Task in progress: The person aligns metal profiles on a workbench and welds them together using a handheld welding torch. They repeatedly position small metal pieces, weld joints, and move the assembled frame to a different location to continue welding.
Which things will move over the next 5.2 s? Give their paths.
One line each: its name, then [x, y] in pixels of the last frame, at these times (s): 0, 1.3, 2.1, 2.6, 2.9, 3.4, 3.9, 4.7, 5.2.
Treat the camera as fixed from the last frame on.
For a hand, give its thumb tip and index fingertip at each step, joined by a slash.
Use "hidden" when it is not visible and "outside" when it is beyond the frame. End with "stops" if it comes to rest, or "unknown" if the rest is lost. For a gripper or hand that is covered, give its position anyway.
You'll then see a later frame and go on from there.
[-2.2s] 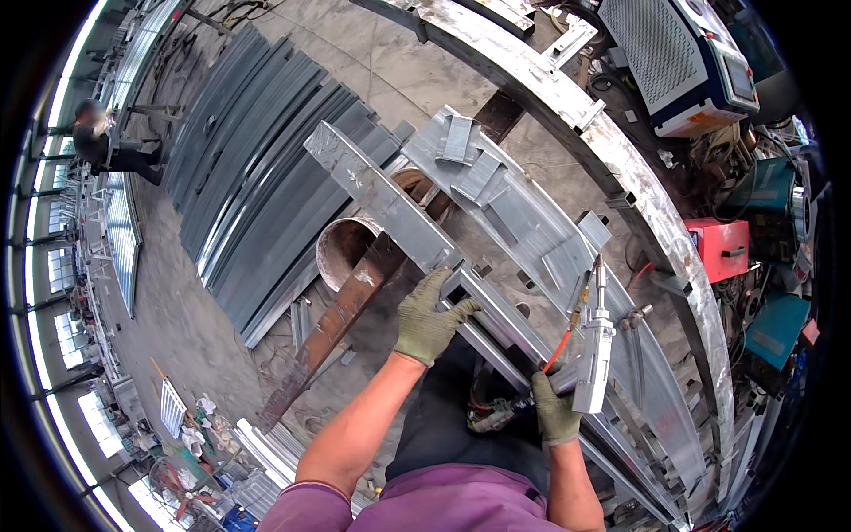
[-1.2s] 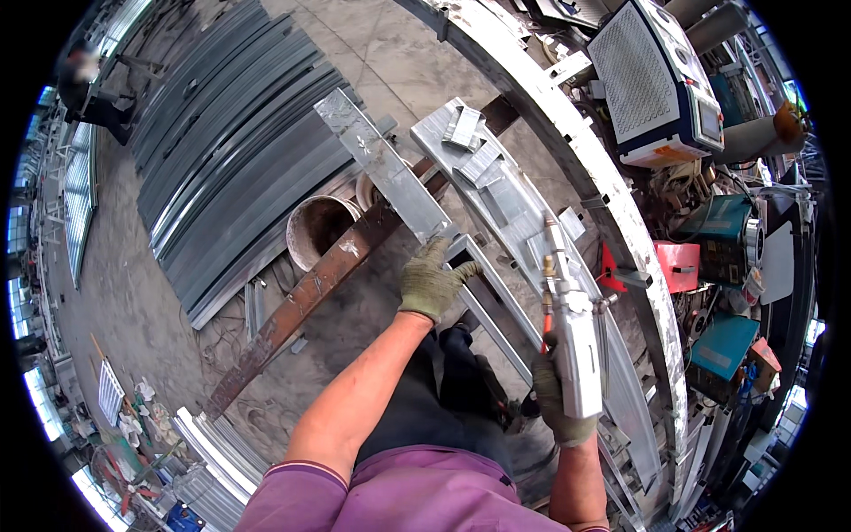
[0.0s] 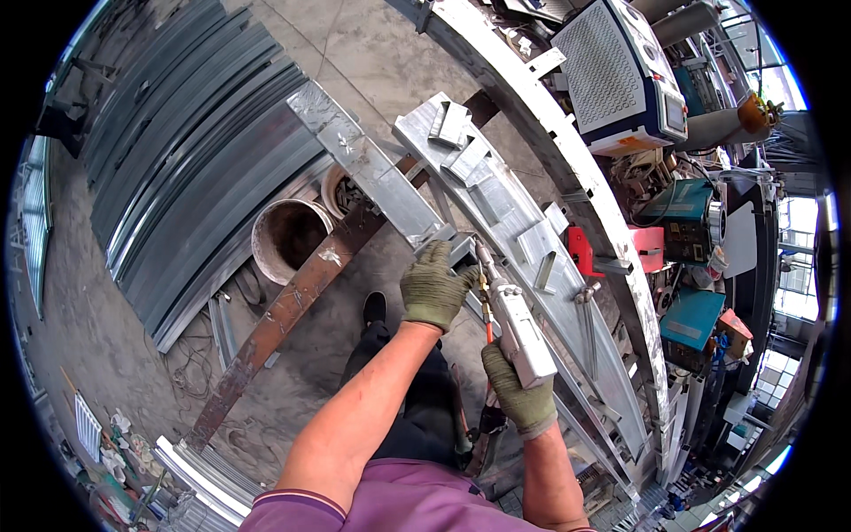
handheld welding torch: [519, 330] [511, 331] [506, 332] [505, 336] [505, 339] [504, 343] [505, 345] [604, 360] [591, 339]
left hand: [477, 273]/[446, 243] [475, 274]/[448, 245] [477, 274]/[449, 240] [473, 271]/[450, 241] [473, 273]/[448, 246] [471, 270]/[448, 242] [474, 269]/[449, 239] [478, 275]/[441, 240] [467, 284]/[420, 256]
right hand: [485, 358]/[495, 345] [478, 359]/[487, 348] [474, 358]/[484, 347] [473, 363]/[483, 351] [472, 365]/[484, 354] [474, 368]/[484, 361] [475, 372]/[486, 361] [576, 384]/[581, 380] [576, 368]/[582, 361]

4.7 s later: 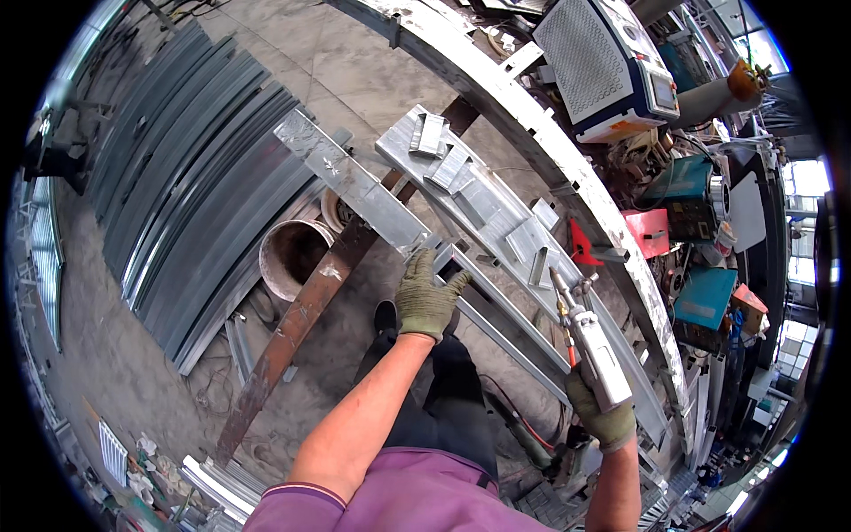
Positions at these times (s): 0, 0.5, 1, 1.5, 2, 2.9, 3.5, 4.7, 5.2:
handheld welding torch: [596, 354] [584, 333] [618, 295] [618, 252] [593, 251] [579, 265] [529, 262] [523, 269] [524, 268]
left hand: [469, 279]/[431, 249] [458, 288]/[411, 265] [453, 285]/[415, 265] [456, 284]/[411, 268] [467, 283]/[419, 264] [508, 283]/[485, 287] [506, 269]/[485, 279] [501, 269]/[498, 272] [498, 269]/[498, 271]
right hand: [569, 379]/[573, 375] [570, 363]/[576, 356] [612, 328]/[612, 321] [617, 296]/[613, 286] [589, 294]/[587, 287] [576, 310]/[576, 302] [544, 305]/[545, 292] [546, 302]/[539, 284] [547, 302]/[538, 282]

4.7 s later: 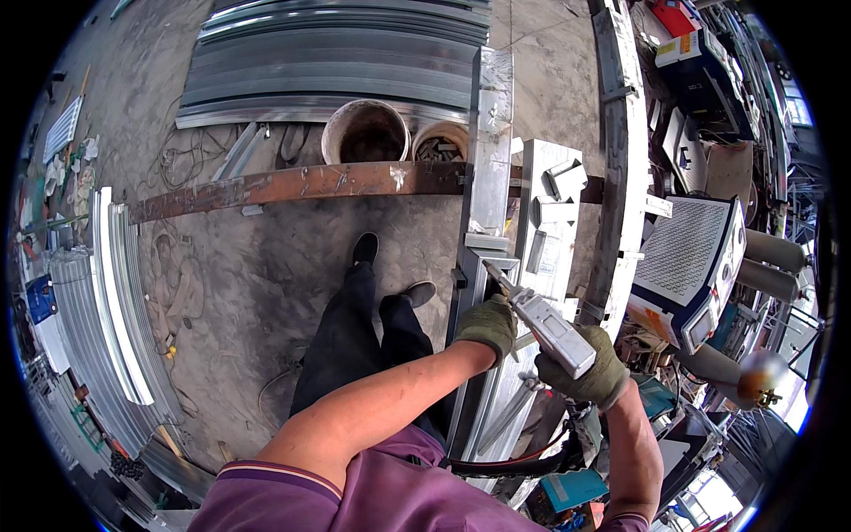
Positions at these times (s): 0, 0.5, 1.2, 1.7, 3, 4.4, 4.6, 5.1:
handheld welding torch: [549, 329] [548, 329] [548, 330] [549, 331] [553, 336] [582, 431] [520, 404] [386, 243]
left hand: [509, 312]/[501, 311] [508, 309]/[503, 311] [508, 313]/[500, 311] [506, 313]/[501, 310] [520, 310]/[502, 309] [484, 404]/[487, 368] [448, 439]/[469, 424] [373, 310]/[391, 302]
right hand: [541, 367]/[547, 349] [540, 367]/[546, 348] [539, 367]/[547, 349] [540, 369]/[546, 349] [543, 373]/[549, 355] [543, 434]/[553, 433] [507, 402]/[524, 399] [380, 360]/[425, 328]

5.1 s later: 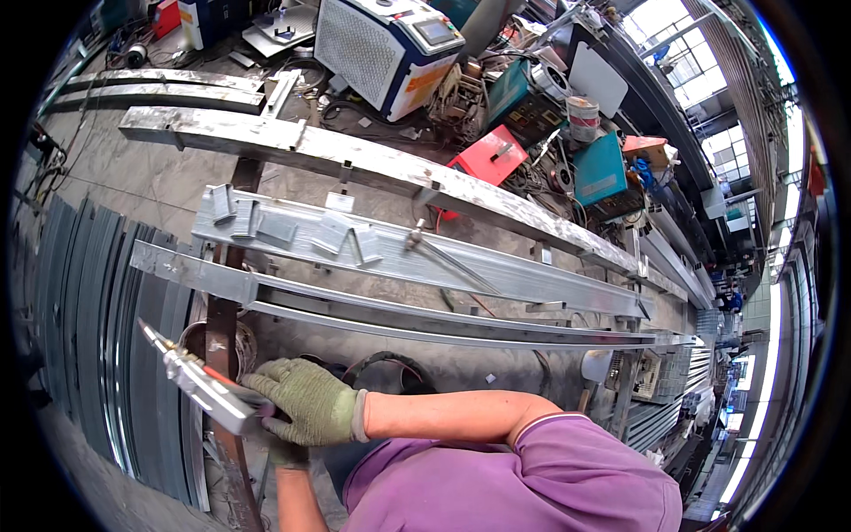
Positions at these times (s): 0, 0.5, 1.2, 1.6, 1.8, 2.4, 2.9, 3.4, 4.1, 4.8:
handheld welding torch: [209, 388] [291, 492] [292, 406] [308, 382] [322, 407] [381, 419] [390, 392] [382, 397] [374, 374] [386, 396]
long narrow rectangular metal frame: [445, 326] [445, 326] [445, 326] [445, 326] [445, 326] [486, 343] [457, 323] [454, 323] [455, 323] [447, 318]
hammer with metal tube handle: [449, 261] [439, 253] [450, 248] [397, 383] [413, 387] [472, 386] [463, 374] [456, 376] [442, 360] [481, 373]
left hand: [278, 400]/[280, 383] [365, 446]/[360, 447] [390, 403]/[378, 397] [411, 398]/[391, 369] [422, 394]/[409, 382] [449, 393]/[445, 394] [452, 373]/[450, 377] [440, 377]/[434, 381] [423, 361]/[422, 362] [458, 381]/[447, 365]
right hand: [276, 417]/[257, 378] [468, 286]/[473, 273] [477, 285]/[480, 279] [437, 388]/[426, 375] [457, 391]/[443, 376] [548, 361]/[549, 347] [542, 348]/[541, 343] [545, 349]/[545, 344] [530, 332]/[529, 319] [557, 341]/[560, 327]

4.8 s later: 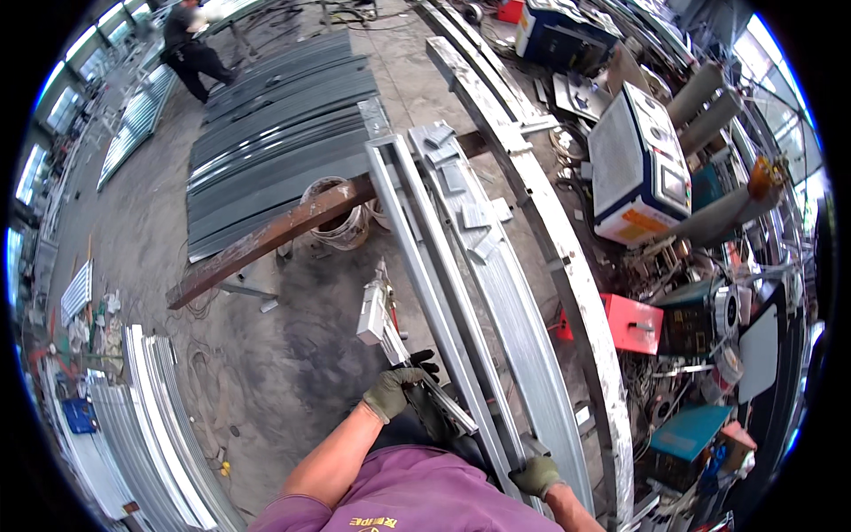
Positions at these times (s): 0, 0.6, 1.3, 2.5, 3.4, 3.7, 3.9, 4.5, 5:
handheld welding torch: [376, 315] [351, 285] [301, 343] [300, 416] [297, 406] [302, 395] [304, 392] [318, 393] [357, 384]
long narrow rectangular metal frame: [472, 366] [453, 404] [419, 437] [458, 414] [457, 408] [464, 402] [455, 405] [442, 404] [442, 404]
hammer with metal tube handle: [439, 395] [419, 370] [347, 393] [360, 412] [362, 403] [376, 395] [376, 395] [386, 419] [415, 433]
left hand: [420, 373]/[431, 359] [395, 340]/[412, 325] [324, 367]/[347, 361] [336, 412]/[344, 408] [336, 403]/[343, 402] [349, 394]/[354, 396] [357, 394]/[359, 393] [381, 405]/[376, 401] [425, 423]/[417, 402]
right hand: [507, 475]/[523, 472] [500, 480]/[506, 476] [482, 479]/[481, 477] [503, 405]/[499, 400] [514, 414]/[514, 388] [529, 413]/[524, 391] [539, 412]/[534, 407] [530, 379]/[527, 369] [449, 448]/[452, 432]

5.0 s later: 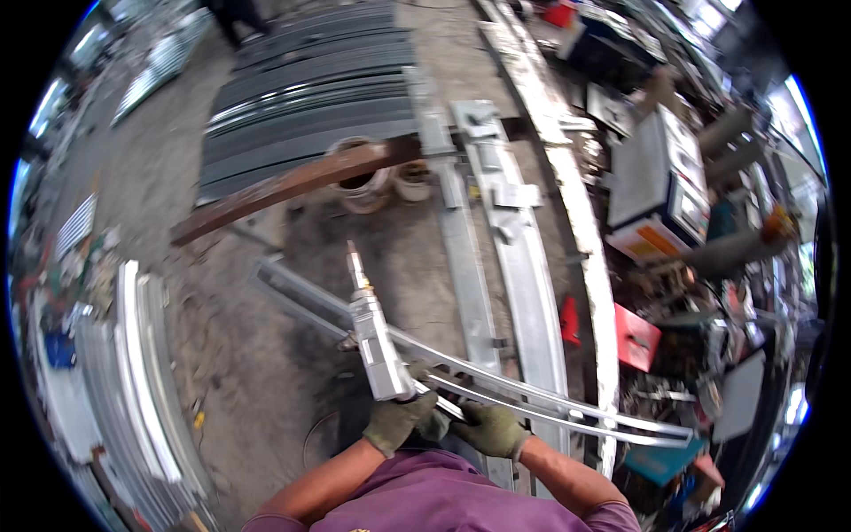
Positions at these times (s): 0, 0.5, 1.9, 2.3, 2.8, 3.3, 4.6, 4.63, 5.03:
handheld welding torch: [376, 343] [372, 312] [338, 273] [335, 280] [316, 293] [312, 304] [285, 300] stops
long narrow rectangular metal frame: [479, 383] [479, 383] [479, 383] [404, 337] [388, 340] [423, 363] stops
hammer with metal tube handle: [439, 402] [547, 309] [339, 271] stops
left hand: [440, 395]/[435, 373] [420, 373]/[420, 370] [308, 326]/[298, 317] [300, 289]/[273, 275] stops
right hand: [456, 427]/[459, 411] [558, 353]/[563, 354] [329, 298]/[342, 294] [329, 310]/[336, 304] [309, 317]/[314, 308] [301, 330]/[308, 313] [273, 318]/[281, 309] stops

